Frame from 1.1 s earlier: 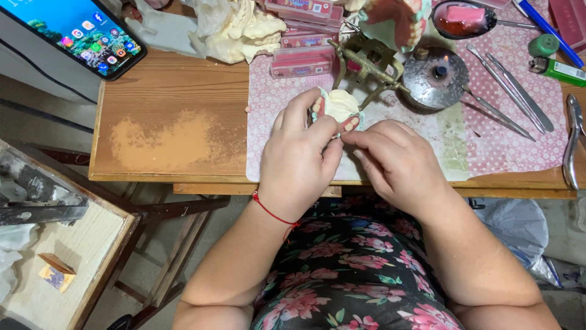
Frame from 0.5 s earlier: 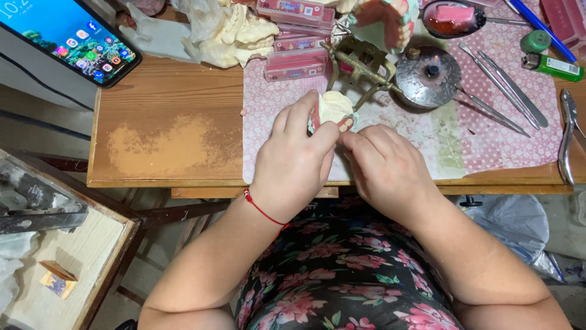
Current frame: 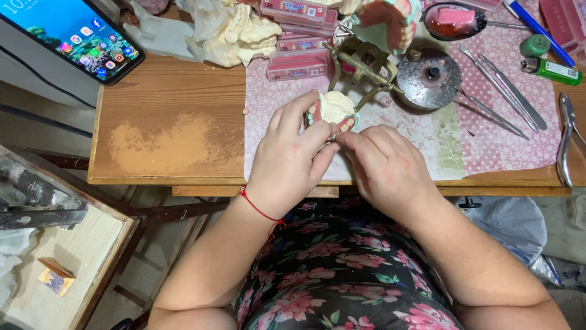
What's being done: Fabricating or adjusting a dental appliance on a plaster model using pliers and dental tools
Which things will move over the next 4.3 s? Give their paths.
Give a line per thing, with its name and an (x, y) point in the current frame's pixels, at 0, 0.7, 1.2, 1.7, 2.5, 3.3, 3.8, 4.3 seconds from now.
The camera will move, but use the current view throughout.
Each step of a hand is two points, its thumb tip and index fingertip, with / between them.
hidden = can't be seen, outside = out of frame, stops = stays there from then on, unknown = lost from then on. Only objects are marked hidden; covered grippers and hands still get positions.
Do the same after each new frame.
right hand: (352, 143)/(343, 137) (351, 143)/(342, 139) (350, 142)/(340, 139) (351, 142)/(342, 138) (368, 139)/(356, 132) (356, 146)/(344, 138) (345, 150)/(340, 140) (376, 145)/(374, 132)

